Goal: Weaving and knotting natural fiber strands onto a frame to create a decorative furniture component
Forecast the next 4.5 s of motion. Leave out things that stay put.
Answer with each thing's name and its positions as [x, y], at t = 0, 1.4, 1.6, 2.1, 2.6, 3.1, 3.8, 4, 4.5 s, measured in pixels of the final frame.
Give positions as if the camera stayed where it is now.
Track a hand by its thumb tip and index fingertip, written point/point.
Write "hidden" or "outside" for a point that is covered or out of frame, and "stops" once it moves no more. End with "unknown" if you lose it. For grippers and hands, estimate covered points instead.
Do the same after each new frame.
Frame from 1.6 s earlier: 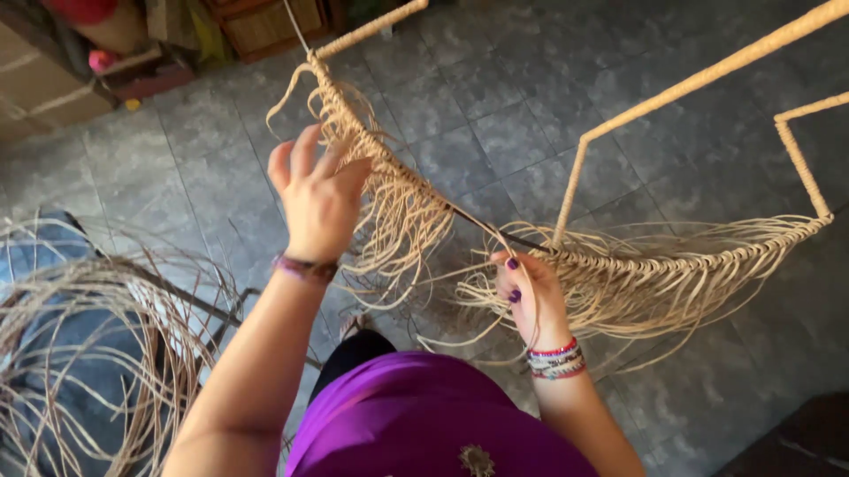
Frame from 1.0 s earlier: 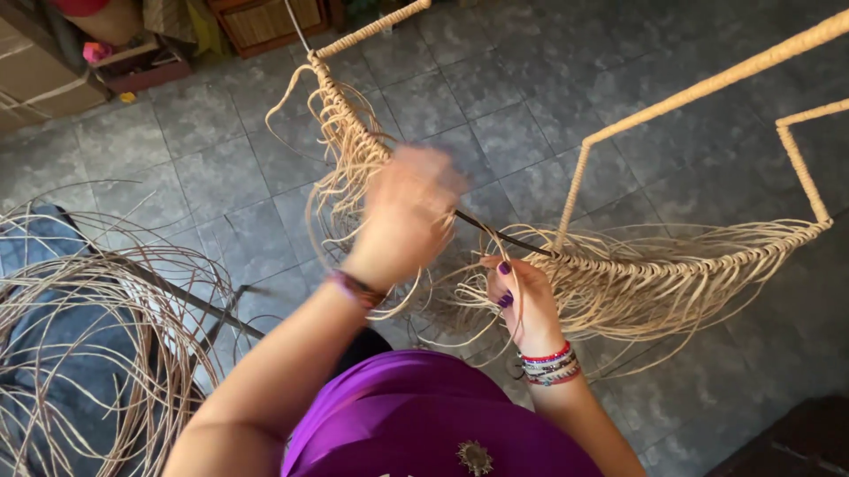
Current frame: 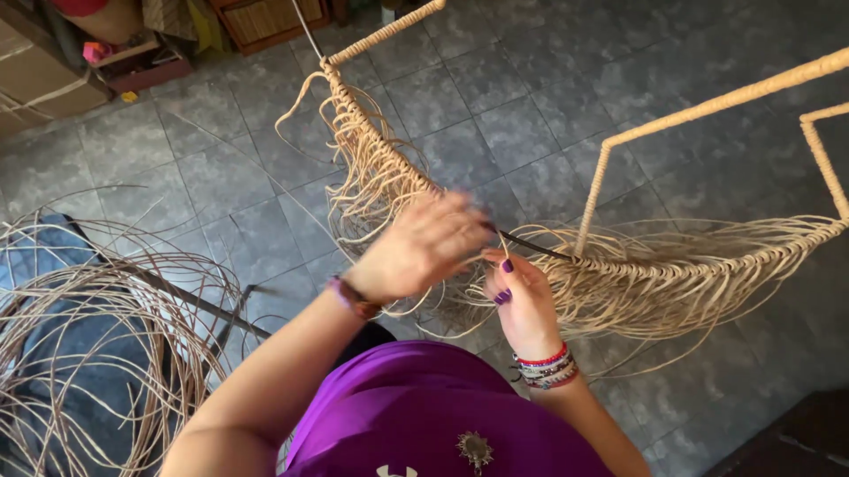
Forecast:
metal hoop frame with fiber fringe: [549, 252] [549, 252] [549, 252] [536, 271] [526, 270] [546, 274] outside stops
tan fiber strand: [503, 246] [493, 208] [458, 235] [426, 279] [405, 256] [459, 275] hidden hidden hidden
left hand: [477, 268]/[490, 234] [488, 116]/[484, 158] [453, 241]/[452, 280] [429, 284]/[420, 317] [434, 270]/[420, 278] [448, 316]/[484, 297] outside/[181, 470] outside outside
right hand: [504, 262]/[484, 254] [490, 280]/[474, 281] [487, 288]/[474, 283] [487, 258]/[487, 248] [479, 250]/[483, 246] [510, 249]/[506, 236] outside/[241, 471] outside outside/[116, 472]

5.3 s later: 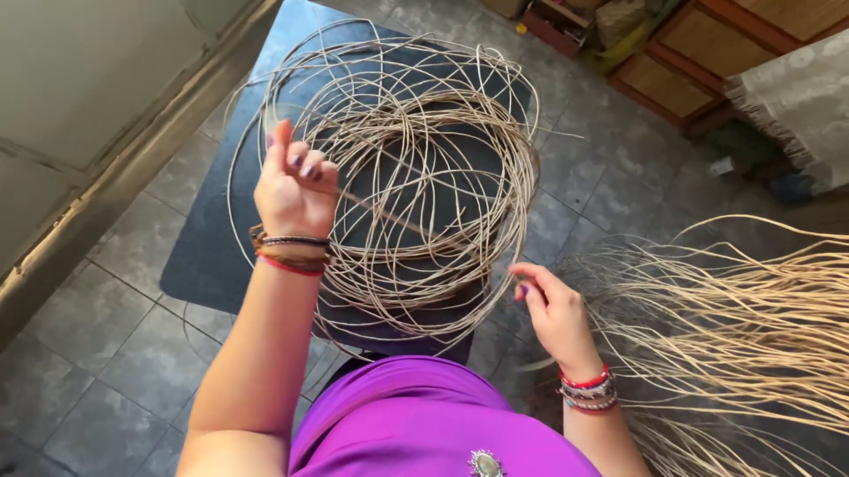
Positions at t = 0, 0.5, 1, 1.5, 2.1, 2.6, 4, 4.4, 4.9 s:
tan fiber strand: [411, 228] [494, 262] [451, 215] [508, 251] [545, 297] [598, 328] [572, 447] outside outside
left hand: [273, 134]/[287, 124] [478, 292]/[492, 300] [438, 195]/[452, 200] [515, 282]/[521, 294] [516, 245]/[521, 249] [565, 246]/[592, 245] [582, 312]/[587, 338] [625, 383]/[626, 391] outside
right hand: [528, 286]/[510, 271] [503, 236]/[477, 231] [502, 302]/[505, 299] [511, 258]/[510, 226] [580, 288]/[551, 284] [601, 334]/[575, 344] outside/[547, 470] outside outside

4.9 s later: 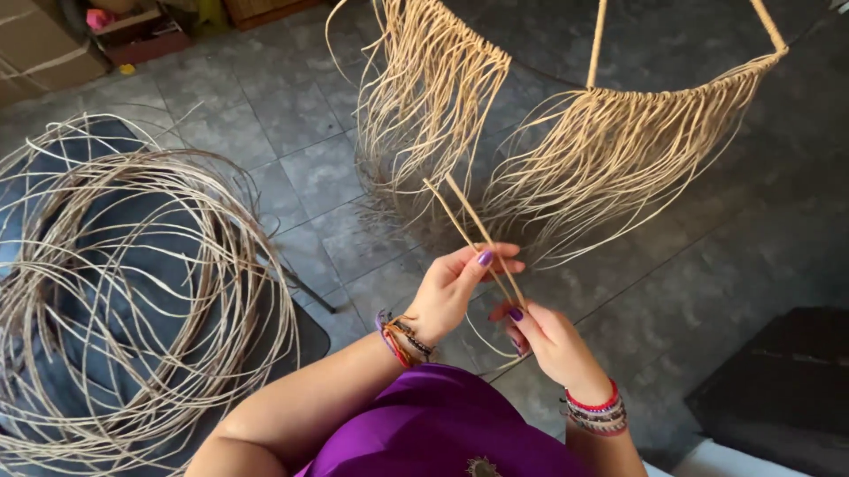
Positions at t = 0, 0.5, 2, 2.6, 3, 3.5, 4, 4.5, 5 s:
tan fiber strand: [508, 289] [551, 277] [589, 255] [556, 228] [515, 177] [506, 136] [513, 125] [534, 40] [526, 91]
left hand: [487, 256]/[514, 248] [544, 241]/[566, 250] [556, 260]/[558, 252] [537, 236]/[547, 223] [447, 146]/[453, 144] [437, 102]/[442, 99] [444, 108]/[452, 102] [526, 133]/[533, 123] [517, 119]/[511, 128]
right hand: [516, 309]/[493, 320] [554, 299]/[540, 300] [612, 270]/[604, 264] [567, 235]/[560, 231] [592, 202]/[578, 201] [573, 175]/[565, 180] [578, 154]/[576, 151] [609, 49]/[601, 30] [544, 90]/[557, 56]

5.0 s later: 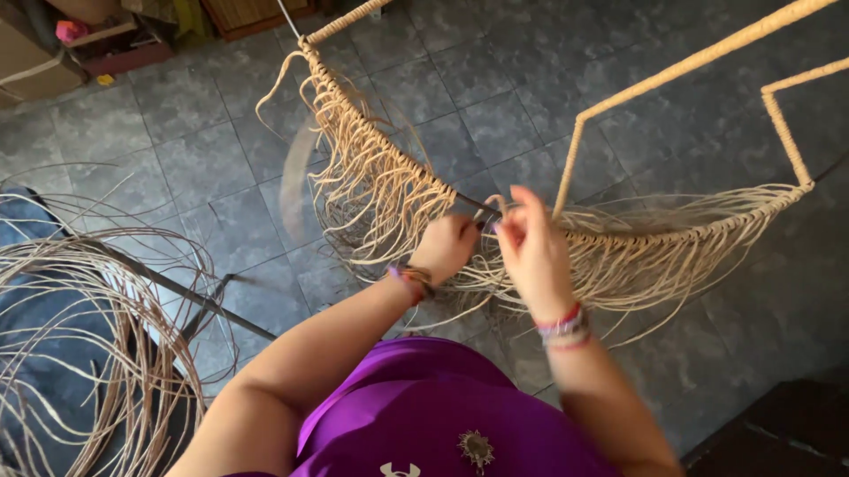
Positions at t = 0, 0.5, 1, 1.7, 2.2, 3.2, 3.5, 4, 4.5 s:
tan fiber strand: [484, 209] [492, 235] [518, 217] [507, 234] [510, 241] [497, 236] [488, 237] [478, 160] [484, 148]
left hand: [477, 229]/[472, 235] [503, 226]/[492, 231] [464, 193]/[487, 184] [482, 227]/[489, 205] [481, 224]/[501, 192] [399, 183]/[409, 187] [458, 242]/[475, 222] [498, 170]/[494, 206] [485, 120]/[474, 154]
right hand: [499, 224]/[514, 191] [498, 260]/[495, 257] [507, 248]/[498, 245] [506, 240]/[497, 236] [506, 244]/[490, 239] [494, 257]/[479, 241] [485, 250]/[468, 239] [503, 251]/[501, 245] [499, 260]/[494, 252]

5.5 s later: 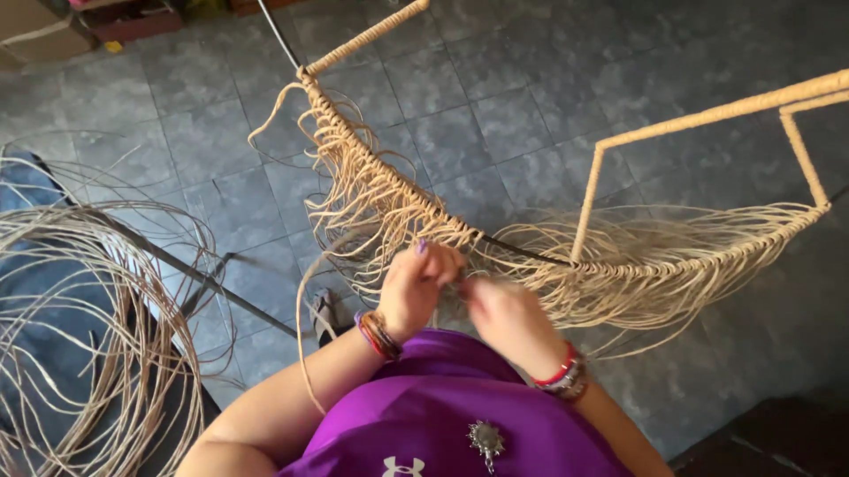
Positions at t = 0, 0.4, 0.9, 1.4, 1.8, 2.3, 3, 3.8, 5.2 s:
metal hoop frame with fiber fringe: [544, 257] [522, 280] [508, 260] outside stops
tan fiber strand: [418, 252] [399, 266] [432, 246] hidden hidden hidden hidden hidden hidden
left hand: [420, 245]/[425, 280] [414, 275]/[409, 311] [407, 297]/[443, 287] [192, 369]/[187, 338] outside/[17, 447] outside outside outside outside
right hand: [469, 301]/[469, 299] [468, 256]/[472, 257] [479, 223]/[484, 216] [258, 369]/[223, 364] [127, 416]/[87, 402] outside outside outside [17, 436]/[26, 447]

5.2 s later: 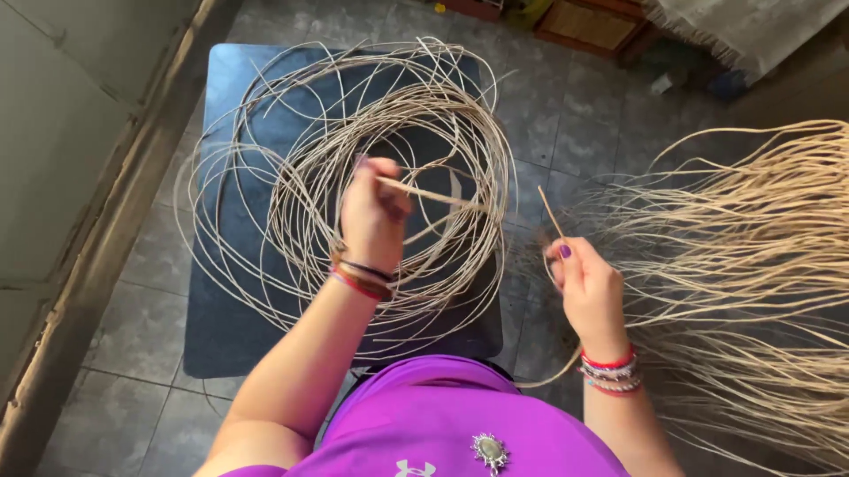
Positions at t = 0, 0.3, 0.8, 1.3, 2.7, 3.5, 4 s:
tan fiber strand: [464, 204] [497, 296] [513, 268] [554, 265] [660, 358] [801, 475] outside
left hand: [371, 163]/[394, 170] [442, 207]/[471, 219] [522, 306]/[523, 294] [541, 264]/[535, 271] [682, 352]/[690, 363] [749, 344]/[709, 380] [758, 405]/[758, 401]
right hand: [568, 248]/[549, 257] [561, 237]/[538, 248] [513, 248]/[507, 268] [553, 276]/[545, 284] [665, 364]/[633, 362] outside outside

